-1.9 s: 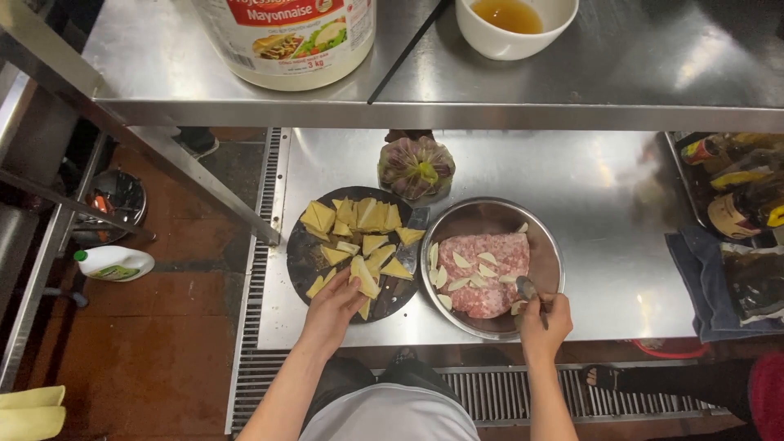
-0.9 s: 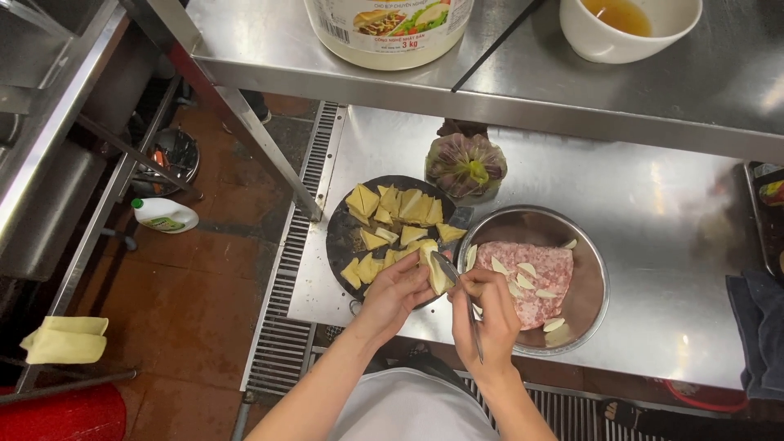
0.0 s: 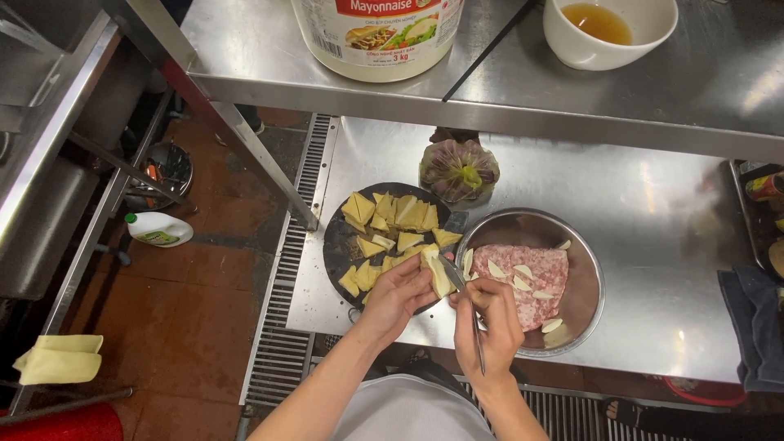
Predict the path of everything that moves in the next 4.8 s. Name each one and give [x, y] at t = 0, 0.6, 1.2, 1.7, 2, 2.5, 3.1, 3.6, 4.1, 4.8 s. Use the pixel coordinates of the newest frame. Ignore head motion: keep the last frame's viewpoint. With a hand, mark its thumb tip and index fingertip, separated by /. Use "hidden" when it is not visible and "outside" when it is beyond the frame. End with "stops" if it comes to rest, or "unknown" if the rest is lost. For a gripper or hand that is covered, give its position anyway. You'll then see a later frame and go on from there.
metal spoon: [469, 305] [464, 306] [479, 310] [482, 321] [480, 321] [471, 318] [469, 304] [530, 292] [535, 340] [510, 361]
fried tofu triangle: [436, 271] [437, 272] [439, 270] [443, 270] [440, 271] [441, 271] [425, 274] [352, 249] [355, 260] [349, 261]
left hand: [431, 274]/[442, 254] [432, 276]/[442, 258] [433, 273]/[444, 256] [437, 272]/[447, 252] [434, 273]/[445, 252] [435, 275]/[438, 248] [419, 276]/[419, 254] [347, 252]/[348, 240] [349, 257]/[352, 249] [351, 221]/[344, 215]
right hand: [470, 294]/[468, 306] [466, 295]/[464, 306] [474, 293]/[478, 306] [484, 306]/[482, 319] [482, 305]/[479, 318] [470, 303]/[468, 316] [459, 292]/[461, 292] [531, 301]/[532, 296] [537, 336]/[540, 339] [509, 351]/[512, 357]

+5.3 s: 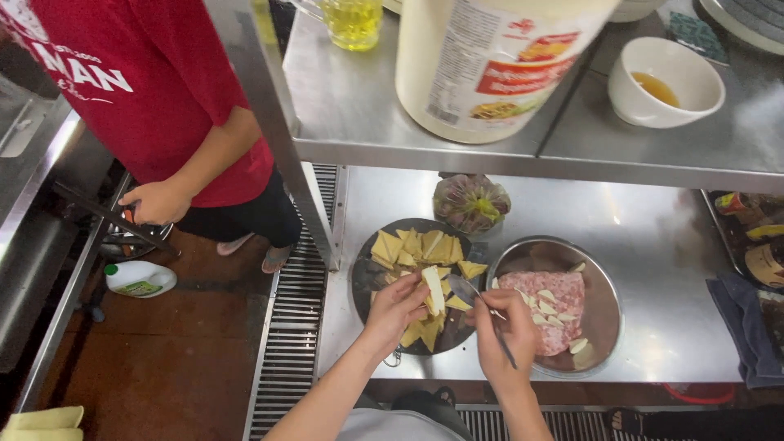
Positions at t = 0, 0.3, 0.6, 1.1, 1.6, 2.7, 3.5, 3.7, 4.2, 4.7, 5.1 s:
metal spoon: [485, 314] [516, 334] [530, 348] [539, 357] [518, 350] [546, 341] [538, 345] [538, 343] [531, 348] stops
fried tofu triangle: [432, 290] [465, 311] [473, 323] [483, 326] [468, 323] [465, 345] [483, 330] [480, 328] [476, 326] [478, 325] [482, 320]
left hand: [426, 288]/[427, 274] [458, 316]/[450, 298] [468, 324]/[457, 303] [479, 323]/[472, 304] [464, 323]/[458, 301] [458, 332]/[471, 334] [481, 335]/[480, 318] [478, 330]/[478, 313] [474, 331]/[462, 311] [478, 329]/[473, 311] [479, 325]/[474, 306]
right hand: [482, 303]/[482, 310] [510, 322]/[511, 331] [523, 338]/[525, 347] [530, 346]/[535, 356] [507, 339]/[514, 353] [527, 340]/[531, 336] [534, 338]/[539, 349] [534, 335]/[540, 348] [525, 342]/[530, 353] [527, 348]/[532, 363] [516, 335]/[526, 347]

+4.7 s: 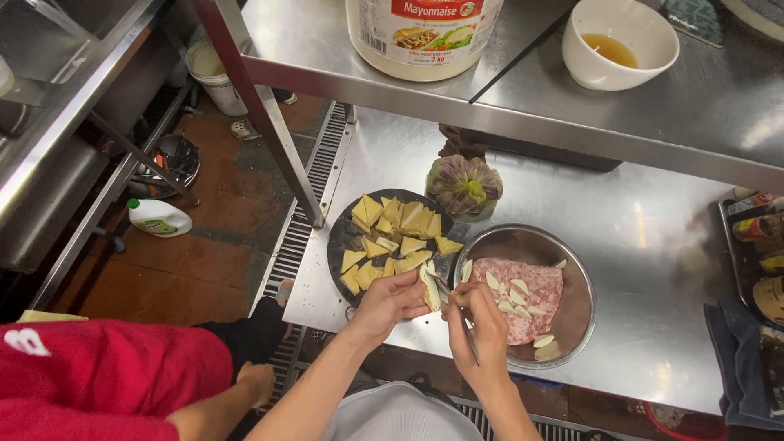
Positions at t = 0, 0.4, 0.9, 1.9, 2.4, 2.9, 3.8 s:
metal spoon: [457, 309] [469, 315] [496, 315] [559, 365] [577, 376] [512, 311] [495, 304]
fried tofu triangle: [429, 287] [435, 283] [437, 289] [359, 252] hidden hidden hidden
fried tofu triangle: hidden hidden hidden hidden [383, 205] [424, 249] [450, 283]
left hand: [425, 288]/[429, 275] [428, 286]/[431, 271] [433, 289]/[429, 279] [371, 253]/[365, 248] [361, 220]/[384, 210] [420, 242]/[427, 236] [442, 281]/[446, 261]
right hand: [454, 302]/[455, 317] [455, 296]/[462, 308] [480, 306]/[488, 305] [561, 363]/[562, 363] [578, 366]/[577, 373] [507, 299]/[511, 306] [494, 293]/[493, 302]

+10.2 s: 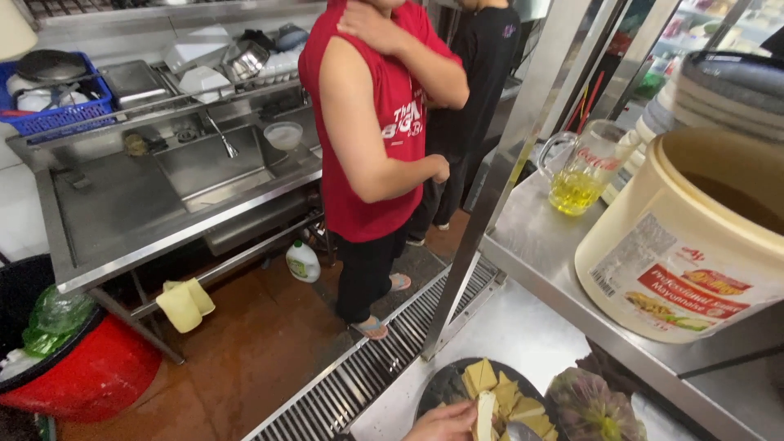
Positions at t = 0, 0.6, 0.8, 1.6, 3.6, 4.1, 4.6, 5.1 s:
metal spoon: hidden outside outside outside hidden hidden [523, 415] [570, 418]
fried tofu triangle: [485, 416] [505, 402] [508, 410] [511, 416] hidden hidden [488, 382] [524, 365]
left hand: [475, 406]/[487, 403] [497, 399]/[509, 385] [499, 404]/[513, 392] [504, 409]/[513, 397] unknown

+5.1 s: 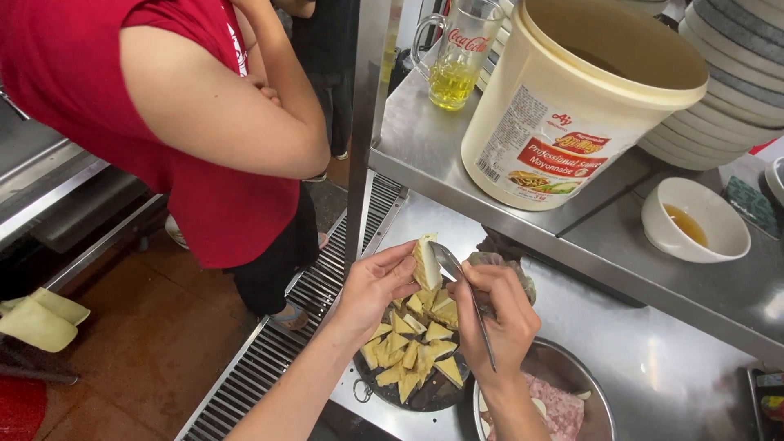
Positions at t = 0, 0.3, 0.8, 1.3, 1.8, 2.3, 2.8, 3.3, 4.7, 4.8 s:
metal spoon: [470, 298] [477, 305] [470, 315] [467, 329] outside outside [532, 396] [532, 390] [515, 386] [513, 390]
fried tofu triangle: [428, 263] [431, 269] [431, 277] [431, 300] [463, 355] [484, 366] [482, 356] [483, 355] [479, 347] [478, 347]
left hand: [414, 264]/[419, 242] [418, 268]/[422, 248] [420, 277]/[423, 257] [423, 302]/[423, 285] [453, 355]/[452, 342] [478, 366]/[481, 357] [475, 354]/[480, 339] [478, 356]/[479, 338] [474, 347]/[473, 328] [473, 348]/[472, 329]
right hand: [464, 276]/[462, 273] [468, 282]/[467, 282] [463, 294]/[461, 298] [456, 310]/[454, 317] [577, 427]/[576, 432] [604, 439]/[602, 438] [531, 375]/[529, 384] [529, 372]/[526, 374] [509, 365]/[508, 376] [507, 366]/[504, 380]

